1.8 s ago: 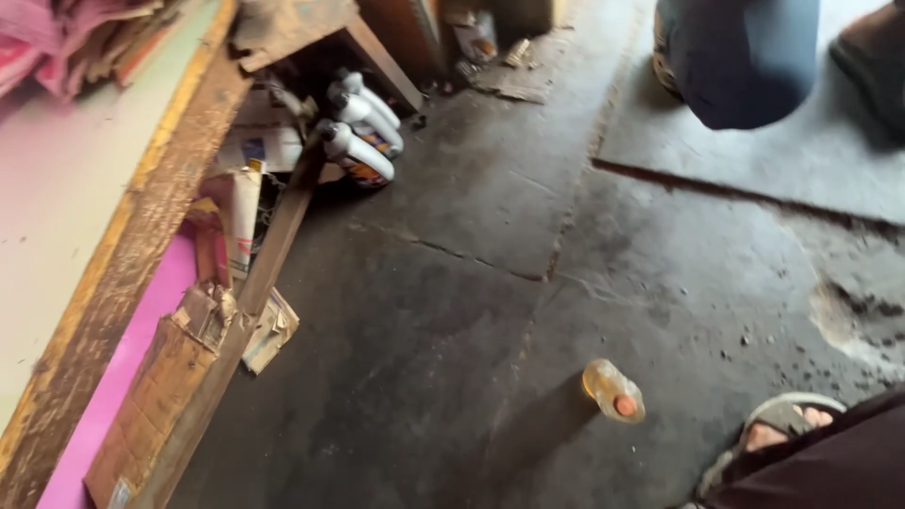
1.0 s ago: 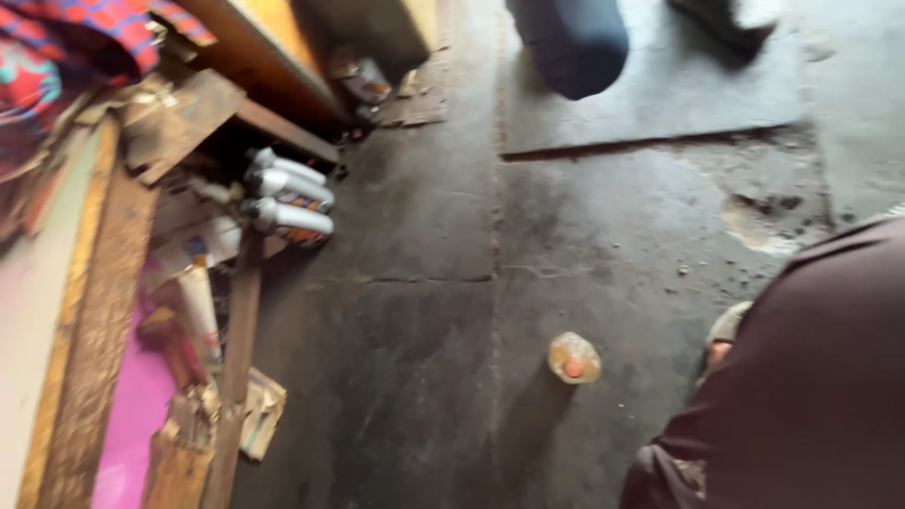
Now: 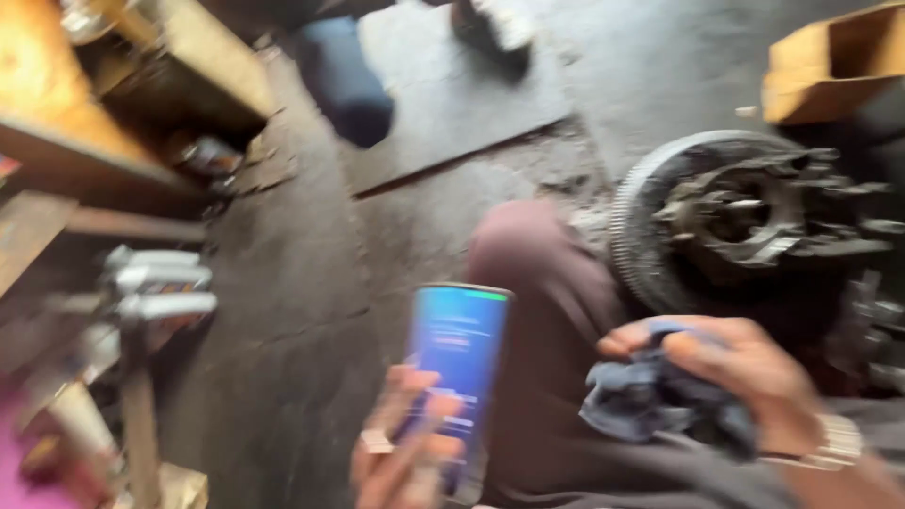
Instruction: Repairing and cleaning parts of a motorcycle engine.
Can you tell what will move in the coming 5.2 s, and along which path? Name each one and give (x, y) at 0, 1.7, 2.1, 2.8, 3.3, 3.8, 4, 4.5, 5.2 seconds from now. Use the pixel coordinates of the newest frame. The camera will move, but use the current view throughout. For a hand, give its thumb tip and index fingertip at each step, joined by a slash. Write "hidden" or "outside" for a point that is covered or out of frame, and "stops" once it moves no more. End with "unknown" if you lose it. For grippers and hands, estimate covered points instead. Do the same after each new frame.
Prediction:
blue cloth rag: (662, 396) (898, 367) (781, 328) (693, 334) (692, 354) (660, 373) (649, 373) (652, 373) (669, 369)
metal timing chain: hidden hidden hidden hidden hidden (829, 300) (829, 300) (861, 265) (818, 289)
right hand: (688, 337)/(638, 337) (832, 377)/(838, 311) (786, 278)/(774, 249) (703, 384)/(706, 362) (720, 371)/(708, 346) outside (866, 308)/(854, 274) (899, 285)/(898, 274) outside

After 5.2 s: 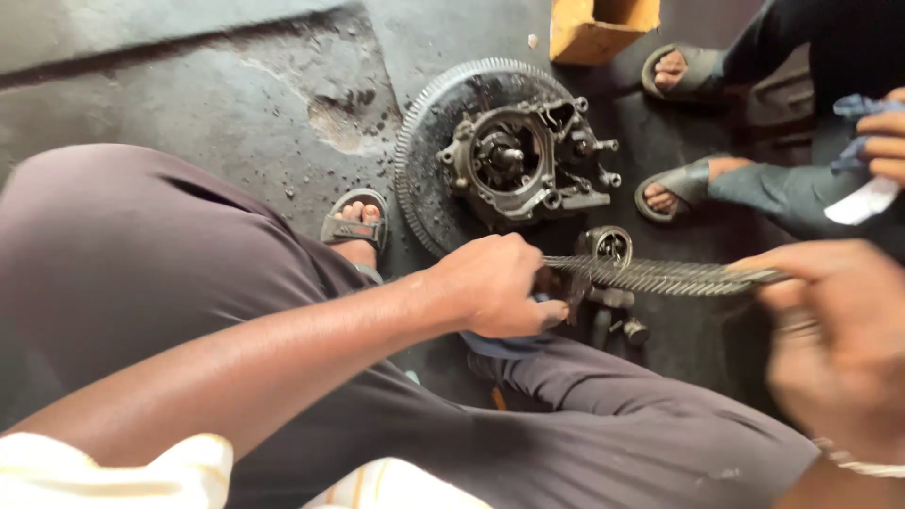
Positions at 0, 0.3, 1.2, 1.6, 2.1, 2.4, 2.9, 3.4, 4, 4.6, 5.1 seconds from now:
blue cloth rag: (502, 342) (563, 373) (562, 361) (695, 285) (557, 367) (602, 357) (590, 324) (574, 308) (555, 304) (541, 296) (543, 296)
metal timing chain: (653, 276) (608, 299) (572, 281) (589, 305) (577, 270) (557, 214) (551, 215) (545, 208) (539, 210) (530, 216) (530, 213)
left hand: (565, 319)/(530, 297) (606, 337)/(615, 286) (565, 288)/(553, 284) (590, 320)/(566, 319) (592, 253)/(575, 266) (555, 127)/(538, 140) (511, 147)/(520, 138) (509, 160)/(513, 130) (505, 156)/(512, 133) (509, 143)/(517, 128) (505, 148)/(516, 123)
right hand: (787, 267)/(775, 267) (622, 303)/(623, 288) (564, 318)/(540, 299) (733, 249)/(688, 230) (531, 360)/(525, 333) (571, 293)/(554, 294) (581, 251)/(561, 246) (575, 241)/(556, 237) (555, 239)/(541, 238) (538, 234)/(526, 232) (537, 234)/(528, 239)

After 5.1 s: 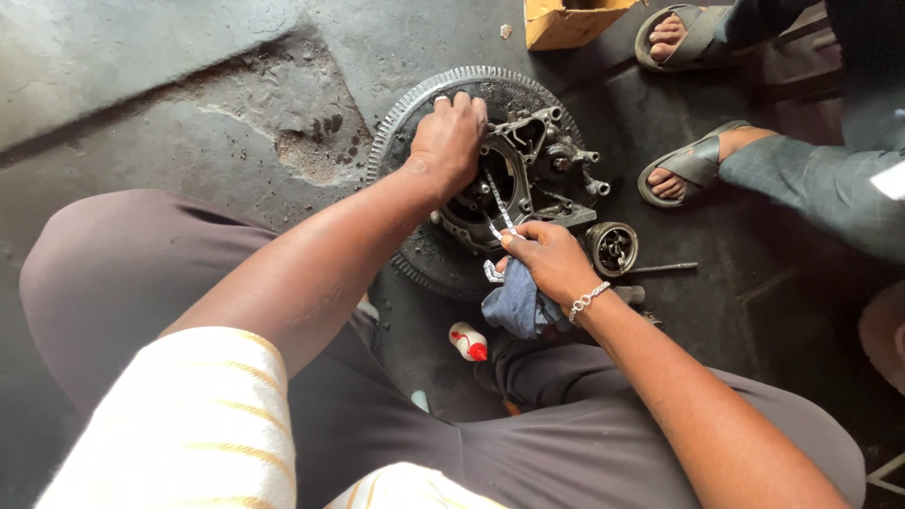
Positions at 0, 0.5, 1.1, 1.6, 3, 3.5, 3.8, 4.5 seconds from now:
blue cloth rag: (520, 301) (512, 287) (511, 286) (513, 282) (513, 288) (534, 277) (548, 270) (581, 252)
metal timing chain: (498, 212) (492, 205) (490, 207) (487, 193) (451, 128) (444, 121) (443, 118) (438, 108)
left hand: (464, 144)/(470, 115) (472, 127)/(483, 95) (469, 139)/(478, 120) (465, 118)/(465, 105) (435, 62)/(445, 64) (427, 52)/(424, 51) (434, 52)/(433, 50) (418, 18)/(409, 30)
right hand: (505, 238)/(499, 242) (498, 228)/(496, 227) (498, 225)/(496, 223) (502, 220)/(497, 218) (495, 224)/(496, 206) (486, 232)/(498, 237) (490, 237)/(491, 235) (466, 224)/(481, 210)

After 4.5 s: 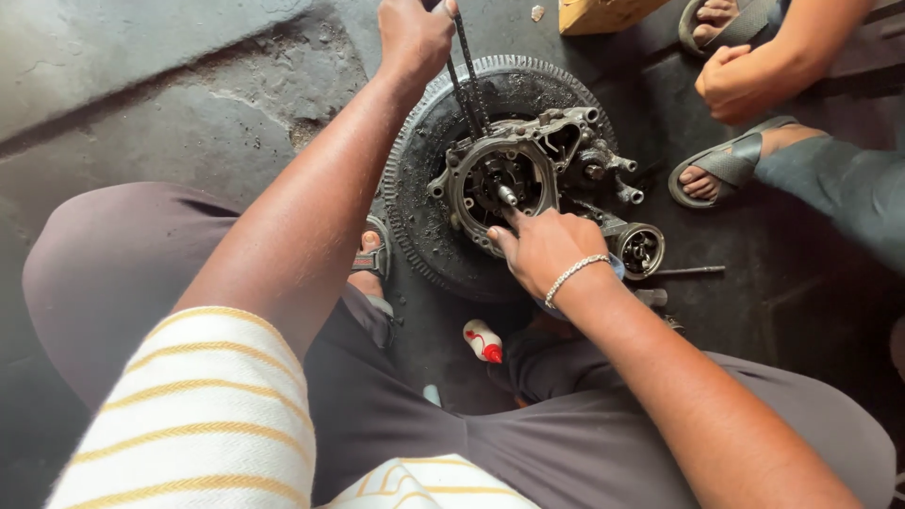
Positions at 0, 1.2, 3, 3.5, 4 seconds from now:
blue cloth rag: (615, 267) (619, 273) (565, 304) (556, 302) (567, 303)
metal timing chain: (471, 102) (469, 101) (475, 88) stops
right hand: (495, 231)/(510, 214) (508, 245)/(518, 199) (518, 233)/(513, 198) (522, 226)/(525, 186) (527, 231)/(524, 186)

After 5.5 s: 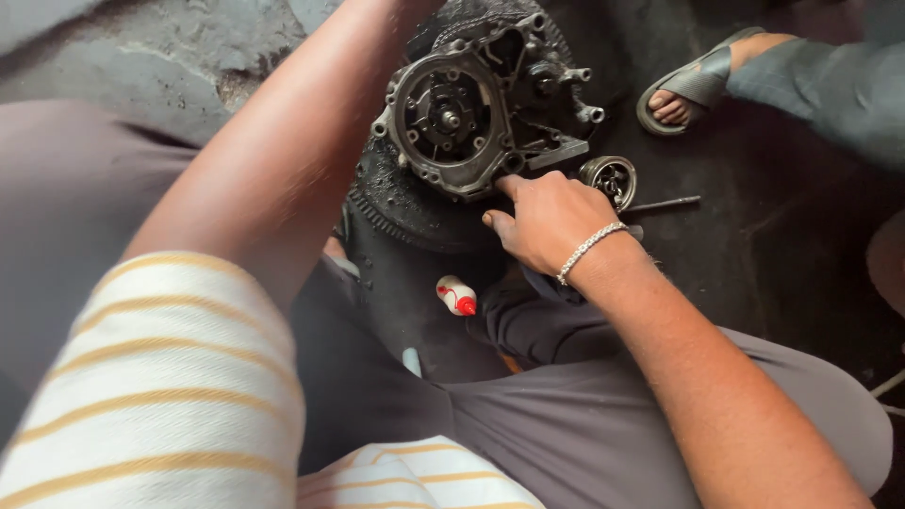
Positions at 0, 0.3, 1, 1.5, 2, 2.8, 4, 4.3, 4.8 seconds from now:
blue cloth rag: (549, 286) (615, 181) (509, 300) (533, 273) (565, 237) (470, 185) (345, 85) (369, 137) (439, 186)
long black chain guide: hidden hidden hidden hidden (673, 116) (529, 286) (415, 249) (525, 188) (467, 283)
right hand: (491, 218)/(507, 188) (665, 68)/(645, 103) (620, 187)/(619, 174) (565, 142)/(596, 131) (680, 111)/(678, 95) (529, 259)/(511, 241) (462, 334)/(459, 333) (554, 268)/(532, 262) (480, 303)/(469, 275)

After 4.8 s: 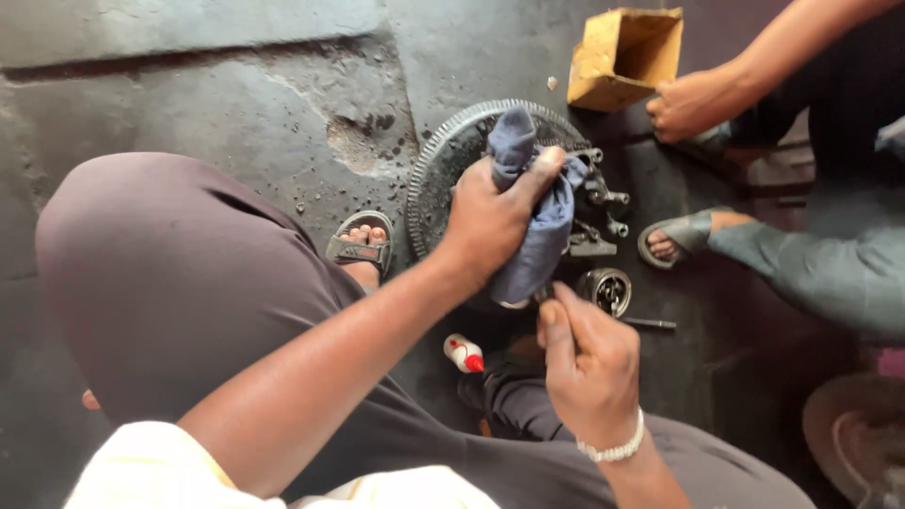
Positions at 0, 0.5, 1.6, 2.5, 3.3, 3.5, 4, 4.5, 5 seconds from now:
blue cloth rag: (534, 212) (492, 164) (577, 287) (611, 246) (540, 356) (623, 302) (595, 241) (607, 353) (604, 273)
long black chain guide: (542, 290) (558, 259) (587, 215) (579, 249) (520, 192) (514, 211) (533, 302) (551, 262) (531, 311)
left hand: (554, 157)/(551, 186) (504, 116)/(513, 130) (593, 223)/(601, 225) (604, 230)/(583, 214) (502, 82)/(497, 116) (532, 119)/(545, 169) (579, 218)/(598, 226) (587, 200)/(623, 234) (568, 263)/(589, 255)
right hand: (552, 306)/(544, 284) (610, 332)/(578, 321) (619, 289)/(574, 262) (574, 275)/(606, 237) (536, 355)/(526, 353) (650, 293)/(617, 295) (567, 254)/(589, 238) (592, 361)/(587, 343) (570, 282)/(596, 264)

